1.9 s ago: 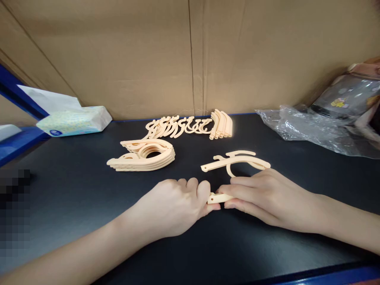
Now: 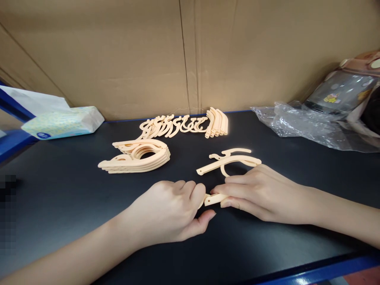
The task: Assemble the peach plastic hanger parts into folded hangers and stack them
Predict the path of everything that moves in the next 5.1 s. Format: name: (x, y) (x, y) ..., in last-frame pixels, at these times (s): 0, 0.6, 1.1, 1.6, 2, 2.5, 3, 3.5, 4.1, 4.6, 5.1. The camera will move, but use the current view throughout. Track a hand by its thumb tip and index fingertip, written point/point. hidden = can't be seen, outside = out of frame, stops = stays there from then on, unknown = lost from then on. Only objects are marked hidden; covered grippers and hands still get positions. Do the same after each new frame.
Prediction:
peach folding hanger body: (235, 171) (234, 170) (231, 169) (230, 172) (230, 178) (238, 169) (237, 163) (234, 167) (230, 169) (226, 178) (223, 182)
small peach hanger end piece: (202, 202) hidden hidden hidden hidden (206, 166) (214, 166) (220, 181) (215, 179) (210, 178) (205, 171)
left hand: (210, 208)/(192, 208) (213, 209)/(194, 210) (211, 207)/(197, 209) (211, 204)/(191, 209) (209, 217)/(194, 216) (199, 200)/(210, 201) (192, 184)/(207, 188) (209, 208)/(207, 200) (204, 199)/(211, 197) (201, 183)/(204, 184) (194, 174)/(196, 175)
right hand: (224, 200)/(216, 198) (225, 200)/(216, 196) (224, 207)/(216, 195) (237, 167)/(233, 166) (230, 169)/(224, 170) (235, 153)/(227, 153) (237, 148)/(232, 144) (233, 154)/(228, 150) (231, 164)/(223, 161) (230, 178)/(218, 175) (228, 192)/(215, 180)

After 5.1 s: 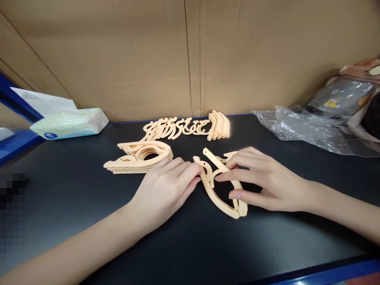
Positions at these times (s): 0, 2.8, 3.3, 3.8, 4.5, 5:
peach folding hanger body: (226, 184) (200, 195) (199, 195) (199, 195) (195, 193) (202, 192)
small peach hanger end piece: (208, 173) (211, 165) (211, 166) (210, 167) (204, 165) hidden
small peach hanger end piece: (229, 155) (229, 155) (229, 155) (229, 155) (236, 160) (242, 157)
left hand: (197, 175)/(198, 176) (200, 173)/(208, 168) (200, 173)/(208, 168) (201, 174)/(208, 170) (193, 172)/(197, 171) (220, 233)/(219, 199)

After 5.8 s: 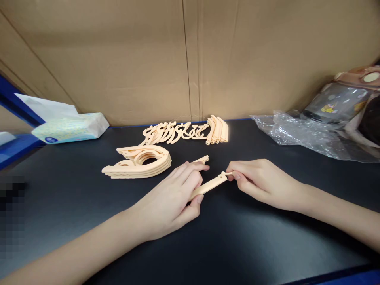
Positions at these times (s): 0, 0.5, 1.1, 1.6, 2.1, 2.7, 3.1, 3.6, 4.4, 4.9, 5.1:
peach folding hanger body: (199, 180) (200, 180) (200, 180) (202, 183) (203, 185) (203, 186) (204, 186) (204, 186) (199, 189) (196, 186) (195, 183)
small peach hanger end piece: hidden hidden hidden hidden hidden hidden hidden hidden (206, 161) (195, 156) (195, 158)
small peach hanger end piece: (233, 173) (236, 176) (236, 176) (236, 182) (236, 184) (236, 185) (236, 188) (237, 188) (246, 199) (237, 192) (233, 185)
left hand: (198, 193)/(196, 203) (204, 196)/(203, 197) (206, 196)/(205, 196) (208, 201)/(206, 201) (208, 202)/(206, 202) (208, 202)/(206, 202) (209, 203)/(208, 203) (209, 203)/(207, 200) (210, 212)/(207, 197) (214, 216)/(204, 180) (211, 210)/(199, 181)
right hand: (233, 177)/(239, 187) (223, 188)/(234, 189) (223, 185)/(232, 189) (226, 189)/(237, 196) (228, 189)/(240, 195) (229, 189)/(241, 195) (231, 190)/(240, 194) (230, 189)/(240, 191) (231, 207)/(245, 202) (230, 207)/(235, 203) (229, 199)/(230, 196)

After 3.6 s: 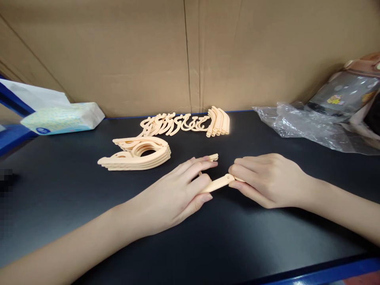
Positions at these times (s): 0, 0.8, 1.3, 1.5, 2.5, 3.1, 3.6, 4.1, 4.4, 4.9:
peach folding hanger body: (204, 178) (199, 181) (196, 178) (194, 175) (197, 179) (197, 180) (197, 180) (198, 177) stops
small peach hanger end piece: hidden (206, 153) (195, 148) (195, 149) (199, 149) (200, 149) (199, 148) (201, 150) (204, 151) (206, 154)
small peach hanger end piece: (239, 180) (248, 191) (238, 184) (234, 177) (217, 182) (218, 184) (210, 187) (206, 189) stops
left hand: (209, 194)/(208, 192) (210, 203)/(207, 189) (214, 208)/(204, 172) (211, 202)/(199, 173) (214, 203)/(205, 154) (196, 176)/(203, 155) (195, 174)/(203, 158) (196, 173)/(204, 158) (193, 170)/(206, 158) (195, 171)/(207, 160)
right hand: (231, 181)/(242, 183) (233, 198)/(246, 194) (231, 199)/(236, 195) (230, 191)/(230, 188) (230, 207)/(221, 192) (233, 209)/(222, 198) (234, 209)/(216, 202) (236, 202)/(213, 200) (236, 195)/(214, 194) (238, 191)/(214, 192)

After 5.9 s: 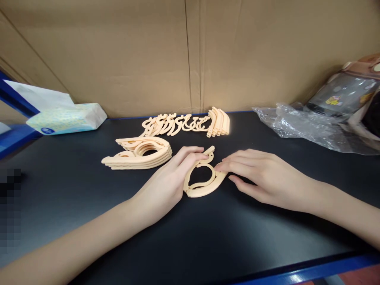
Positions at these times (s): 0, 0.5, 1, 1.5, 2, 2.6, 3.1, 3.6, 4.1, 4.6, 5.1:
peach folding hanger body: (202, 174) (219, 181) (214, 190) (209, 175) (210, 171) (209, 172) (208, 171) (140, 131) (138, 146) stops
small peach hanger end piece: (208, 158) (206, 170) (196, 193) (192, 185) (193, 181) (192, 182) hidden hidden hidden hidden hidden
left hand: (189, 172)/(210, 161) (198, 185)/(213, 167) (215, 219)/(217, 165) (214, 200)/(210, 154) (209, 199)/(207, 154) (211, 198)/(209, 153) (201, 183)/(214, 153) (139, 142)/(141, 114) (134, 155)/(142, 129) (137, 156)/(145, 131) (138, 156)/(146, 131)
right hand: (233, 176)/(215, 173) (231, 167)/(223, 162) (226, 192)/(211, 184) (226, 176)/(238, 185) (227, 168)/(234, 177) (228, 170)/(234, 178) (229, 169)/(233, 181) (228, 171)/(226, 179) (228, 173)/(226, 181) stops

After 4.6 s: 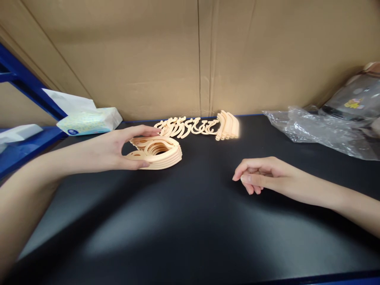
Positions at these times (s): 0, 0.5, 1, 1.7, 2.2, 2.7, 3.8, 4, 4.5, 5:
left hand: (152, 157)/(159, 133) (152, 156)/(160, 133) (147, 158)/(155, 129) (146, 163)/(155, 130) (147, 163)/(154, 131) (151, 163)/(157, 130) (151, 163)/(155, 130) (150, 165)/(156, 131) (150, 166)/(156, 131) (143, 165)/(153, 130)

